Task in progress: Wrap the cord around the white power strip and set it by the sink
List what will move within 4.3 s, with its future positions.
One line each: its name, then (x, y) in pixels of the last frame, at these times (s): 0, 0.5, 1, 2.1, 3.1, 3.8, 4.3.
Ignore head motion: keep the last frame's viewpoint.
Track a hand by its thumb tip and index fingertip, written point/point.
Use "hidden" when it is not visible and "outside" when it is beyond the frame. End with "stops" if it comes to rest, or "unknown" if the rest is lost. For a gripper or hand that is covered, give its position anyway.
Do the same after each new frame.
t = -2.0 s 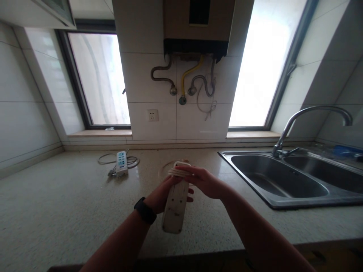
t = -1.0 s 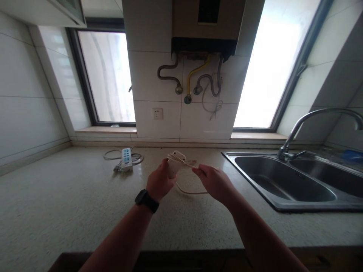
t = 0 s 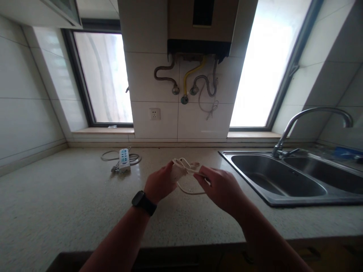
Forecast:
white power strip with cord: (178, 171) (193, 189) (183, 172) (174, 167) (170, 172) (173, 181) (174, 188)
left hand: (174, 183)/(176, 163) (187, 203)/(196, 177) (185, 186)/(183, 164) (176, 180)/(171, 156) (177, 177)/(166, 150) (180, 183)/(173, 155) (170, 193)/(182, 191)
right hand: (197, 175)/(202, 180) (204, 159)/(201, 152) (190, 190)/(185, 185) (196, 181)/(207, 194) (202, 170)/(213, 183) (200, 171)/(207, 182) (193, 167)/(194, 172)

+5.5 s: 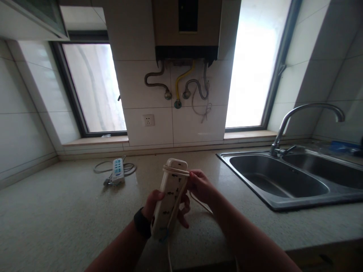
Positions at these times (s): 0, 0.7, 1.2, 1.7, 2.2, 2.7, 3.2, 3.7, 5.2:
white power strip with cord: (170, 198) (173, 173) (171, 173) (174, 192) (175, 200) (178, 202) (178, 183) (176, 180) (175, 185)
left hand: (163, 193)/(185, 191) (180, 186)/(169, 165) (175, 188)/(170, 171) (182, 198)/(184, 182) (173, 205)/(188, 195) (175, 201)/(195, 202) (180, 184)/(175, 170) (182, 190)/(175, 171) (182, 187)/(169, 171)
right hand: (191, 174)/(191, 183) (187, 169)/(184, 173) (182, 173)/(181, 177) (189, 179)/(188, 183) (190, 183)/(184, 175) (191, 182)/(183, 181) (185, 172)/(184, 172) (180, 172)/(178, 169) (189, 170)/(188, 167)

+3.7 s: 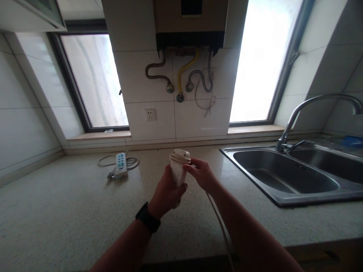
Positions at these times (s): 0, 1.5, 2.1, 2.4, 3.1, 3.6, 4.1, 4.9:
white power strip with cord: (179, 174) (177, 179) (178, 180) (179, 188) (177, 188) (183, 169) stops
left hand: (185, 184)/(178, 165) (185, 181)/(171, 165) (184, 183)/(171, 163) (183, 187)/(178, 165) (174, 181)/(191, 185) (189, 189)/(175, 162) (179, 187)/(175, 164) (181, 188)/(173, 159)
right hand: (183, 166)/(180, 163) (192, 164)/(191, 161) (194, 165)/(193, 161) (196, 168)/(192, 158) (195, 169)/(187, 166) (184, 167)/(184, 159) (185, 174)/(184, 167) (186, 172)/(184, 167)

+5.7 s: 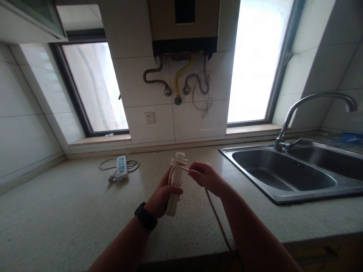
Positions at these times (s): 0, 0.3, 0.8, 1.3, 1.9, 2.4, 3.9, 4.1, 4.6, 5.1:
white power strip with cord: (175, 184) (173, 185) (173, 192) (173, 197) (181, 170) (176, 177) (174, 186) (171, 185) stops
left hand: (181, 191)/(181, 171) (177, 194)/(181, 181) (169, 201)/(185, 185) (164, 200)/(187, 194) (187, 187)/(172, 161) (183, 190)/(178, 168) (172, 174)/(178, 173) (167, 170)/(178, 176) (161, 167)/(180, 177) (162, 166)/(181, 177)
right hand: (188, 171)/(192, 175) (185, 173)/(191, 173) (187, 176)/(191, 171) (187, 180)/(180, 174) (185, 168)/(185, 159) (191, 169)/(186, 163) (185, 177)/(179, 165) (181, 180)/(175, 167) (179, 182)/(176, 169) (179, 182)/(176, 170)

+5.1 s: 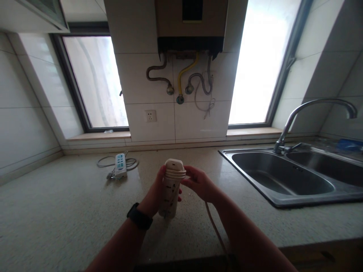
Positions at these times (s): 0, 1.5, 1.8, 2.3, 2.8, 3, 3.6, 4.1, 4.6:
white power strip with cord: (172, 187) (180, 173) (179, 172) (160, 170) (157, 171) (159, 173) (159, 173) (159, 171) (163, 174)
left hand: (163, 166)/(182, 178) (190, 193)/(182, 169) (180, 187)/(181, 167) (167, 178)/(165, 169) (162, 176)/(162, 169) (164, 178)/(164, 172) (163, 179)/(163, 170) (166, 173)/(154, 161) (168, 178)/(161, 163)
right hand: (180, 182)/(177, 170) (182, 174)/(183, 164) (181, 176)/(180, 167) (184, 179)/(181, 180) (192, 166)/(196, 172) (198, 161)/(201, 168) (199, 162)/(202, 168) (195, 164)/(198, 172) (199, 161)/(201, 169)

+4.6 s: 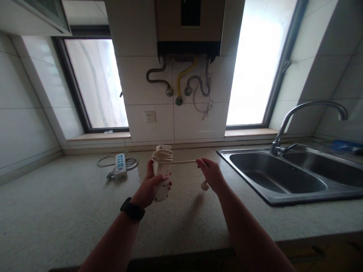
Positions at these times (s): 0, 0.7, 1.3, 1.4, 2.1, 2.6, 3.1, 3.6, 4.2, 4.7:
white power strip with cord: (162, 173) (163, 166) (178, 170) (178, 170) (172, 177) (172, 182) (174, 191) (177, 196) (185, 171) (178, 176)
left hand: (167, 176)/(160, 162) (166, 175)/(160, 159) (173, 181)/(172, 164) (173, 181)/(173, 164) (177, 181)/(168, 164) (173, 189)/(177, 173) (171, 197)/(184, 195) (173, 201)/(187, 208) (187, 191)/(180, 167) (184, 187)/(182, 172)
right hand: (197, 161)/(198, 169) (174, 183)/(170, 180) (169, 196)/(171, 191) (172, 187)/(173, 189) (182, 170)/(184, 178) (183, 171)/(187, 175) (190, 183)/(181, 163) (191, 192)/(177, 166) (182, 171)/(187, 160) (188, 168)/(188, 159)

